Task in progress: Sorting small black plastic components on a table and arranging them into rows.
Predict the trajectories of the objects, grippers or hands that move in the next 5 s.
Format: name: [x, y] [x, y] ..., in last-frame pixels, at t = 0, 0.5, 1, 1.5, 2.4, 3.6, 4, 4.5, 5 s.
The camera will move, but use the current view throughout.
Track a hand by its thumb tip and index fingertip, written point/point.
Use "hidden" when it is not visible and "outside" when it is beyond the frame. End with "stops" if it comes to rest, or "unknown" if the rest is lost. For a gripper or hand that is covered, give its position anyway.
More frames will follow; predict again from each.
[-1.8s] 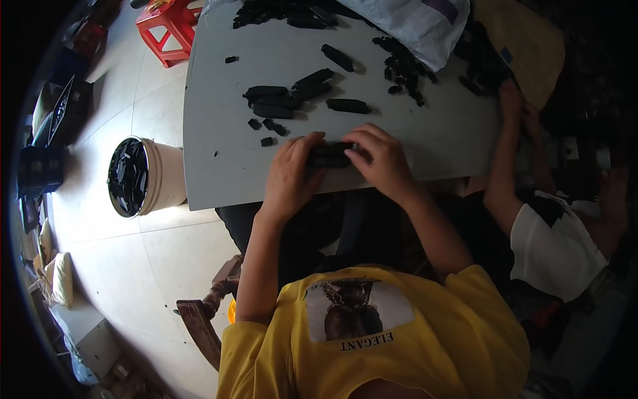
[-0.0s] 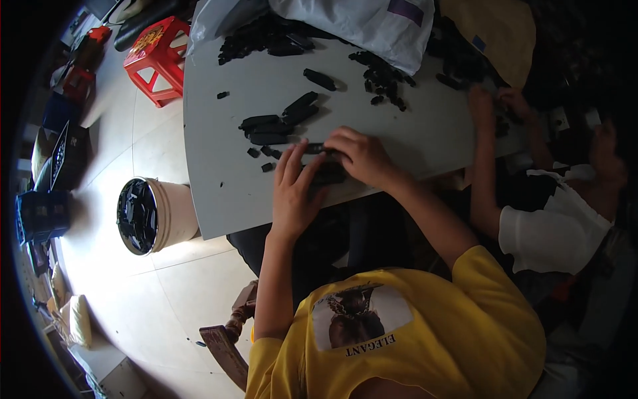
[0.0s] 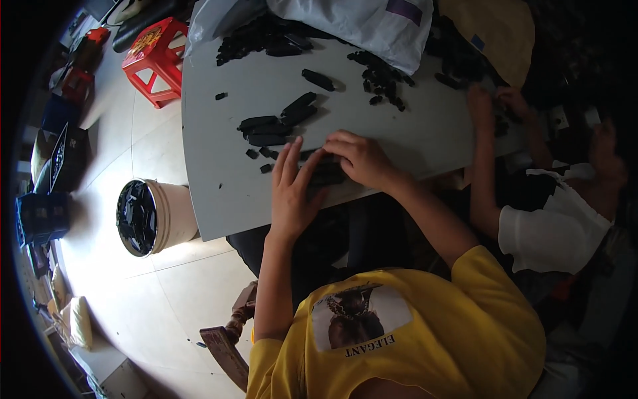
long black plastic shell: [313, 155] [334, 160] [334, 160] [334, 160] [334, 160] [334, 160] [334, 160] hidden hidden
long black plastic shell: [299, 116] [299, 116] [299, 116] [299, 116] [286, 114] [324, 159] [324, 159] hidden hidden
left hand: [321, 188]/[319, 152] [320, 187]/[314, 147] [322, 188]/[309, 141] [324, 189]/[307, 140] [316, 187]/[298, 143] [323, 188]/[311, 143] [325, 188]/[311, 143] [328, 187]/[305, 136] [328, 189]/[304, 137]
right hand: [339, 149]/[327, 144] [364, 117]/[368, 111] [323, 157]/[320, 151] [323, 158]/[322, 154] [293, 118]/[293, 112] [411, 95]/[407, 89] [389, 121]/[391, 113] [329, 147]/[327, 143] [323, 144]/[322, 140]

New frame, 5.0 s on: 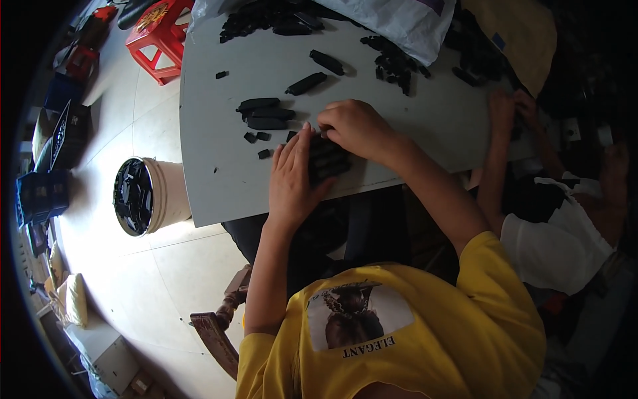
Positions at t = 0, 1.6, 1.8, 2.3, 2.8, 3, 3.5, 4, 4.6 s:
long black plastic shell: [306, 84] [304, 85] [316, 86] [333, 114] [330, 122] [330, 125] [327, 132] stops
long black plastic shell: [266, 124] [266, 124] [266, 124] [266, 124] [266, 124] [253, 124] stops
left hand: [329, 179]/[306, 123] [330, 179]/[313, 126] [330, 182]/[323, 136] [330, 186]/[327, 140] stops
right hand: [327, 132]/[325, 127] [313, 99]/[309, 91] [321, 90]/[313, 76] [342, 116]/[333, 100] [285, 131]/[287, 123] [275, 111]/[280, 104] [411, 80]/[415, 82] [394, 91]/[398, 86] [332, 123]/[334, 121]

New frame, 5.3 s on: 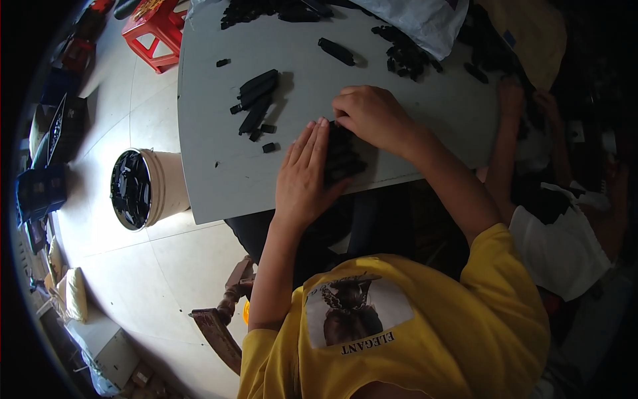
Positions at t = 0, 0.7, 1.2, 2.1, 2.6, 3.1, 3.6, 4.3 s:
long black plastic shell: [337, 52] [334, 51] [336, 110] [330, 114] [331, 114] [335, 110] [340, 107] hidden
long black plastic shell: [255, 116] [255, 116] [255, 116] [255, 116] [255, 116] [295, 102] [329, 94] [331, 102]
right hand: [339, 117]/[343, 114] [345, 55]/[352, 52] [384, 61]/[387, 56] [339, 111]/[341, 103] [335, 104]/[335, 99] [255, 115]/[240, 115] [346, 88]/[345, 77] [348, 87]/[345, 80]

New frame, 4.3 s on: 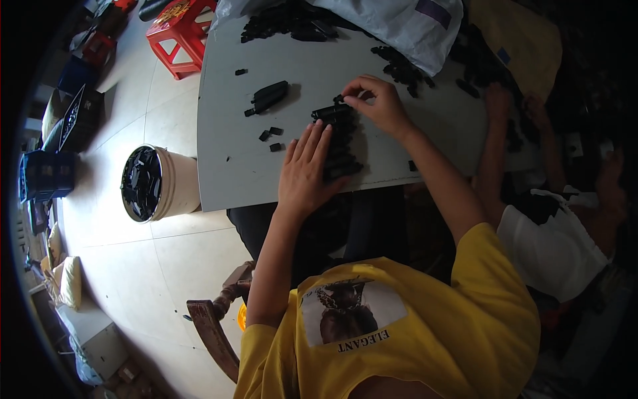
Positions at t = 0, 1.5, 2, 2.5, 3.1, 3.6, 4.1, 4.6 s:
long black plastic shell: [333, 113] [358, 125] [354, 128] [351, 138] stops
small black plastic clip: [276, 131] [276, 131] [276, 131] [276, 131] [276, 131] [276, 131] [309, 102] [342, 76]
small black plastic clip: [264, 136] [264, 136] [264, 136] [264, 136] [264, 136] [264, 136] [274, 125] [329, 84]
left hand: [341, 176]/[328, 124] [320, 174]/[315, 128] [357, 169]/[369, 133] [345, 187]/[356, 150] [353, 187]/[359, 152] [356, 189]/[361, 153] stops
right hand: [348, 99]/[346, 93] [367, 115]/[370, 112] [404, 165]/[407, 153] [387, 126]/[381, 124] [357, 123]/[354, 118] [371, 133]/[363, 129] [281, 130]/[274, 122] [356, 89]/[354, 86]

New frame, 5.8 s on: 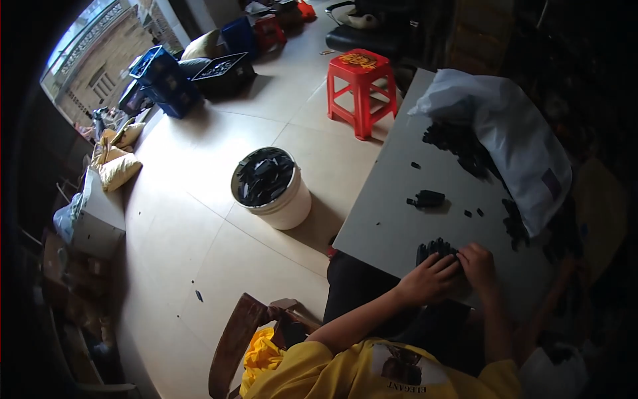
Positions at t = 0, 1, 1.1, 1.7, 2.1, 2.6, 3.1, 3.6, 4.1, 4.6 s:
small black plastic clip: [480, 212] [480, 212] [480, 212] [486, 211] [461, 248] hidden hidden hidden hidden hidden
small black plastic clip: [468, 213] [468, 213] [468, 213] [468, 213] [468, 213] [468, 213] [468, 213] [468, 213] [466, 224] [451, 242]
left hand: [443, 298]/[461, 273] [446, 295]/[461, 275] [446, 295]/[461, 275] [445, 291]/[466, 271] [441, 289]/[455, 272] [431, 280]/[441, 270] [426, 274]/[438, 266] [431, 279]/[446, 272] [429, 272]/[442, 258] [436, 274]/[446, 260]
right hand: [460, 256]/[461, 254] [469, 259]/[467, 258] [468, 260]/[467, 258] [485, 210]/[485, 205] [465, 249]/[463, 241] [437, 250]/[438, 252] [434, 253]/[434, 248] [466, 247]/[464, 233] [465, 227]/[465, 223] [454, 248]/[453, 243]

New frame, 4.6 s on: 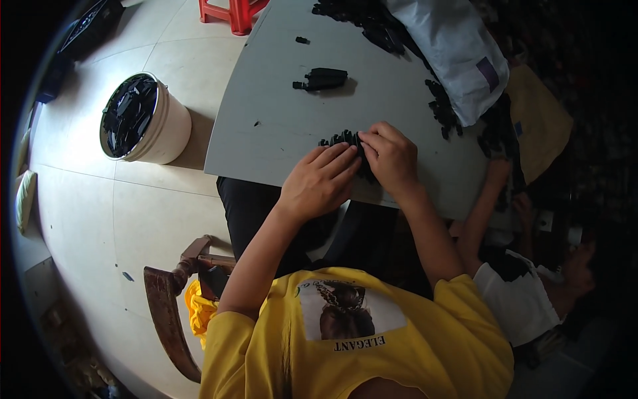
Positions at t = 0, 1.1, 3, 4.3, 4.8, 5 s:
long black plastic shell: [326, 83] [387, 105] [404, 150] stops
long black plastic shell: [327, 74] [391, 98] [397, 100] stops
left hand: [347, 179]/[357, 159] [343, 177]/[354, 159] [335, 176]/[352, 157] [339, 182]/[354, 160] [391, 199]/[400, 172] [389, 199]/[398, 173]
right hand: [365, 142]/[363, 136] [398, 104]/[394, 94] [418, 153]/[409, 138] [429, 136]/[430, 133] [402, 143]/[401, 135] [402, 147]/[401, 145]

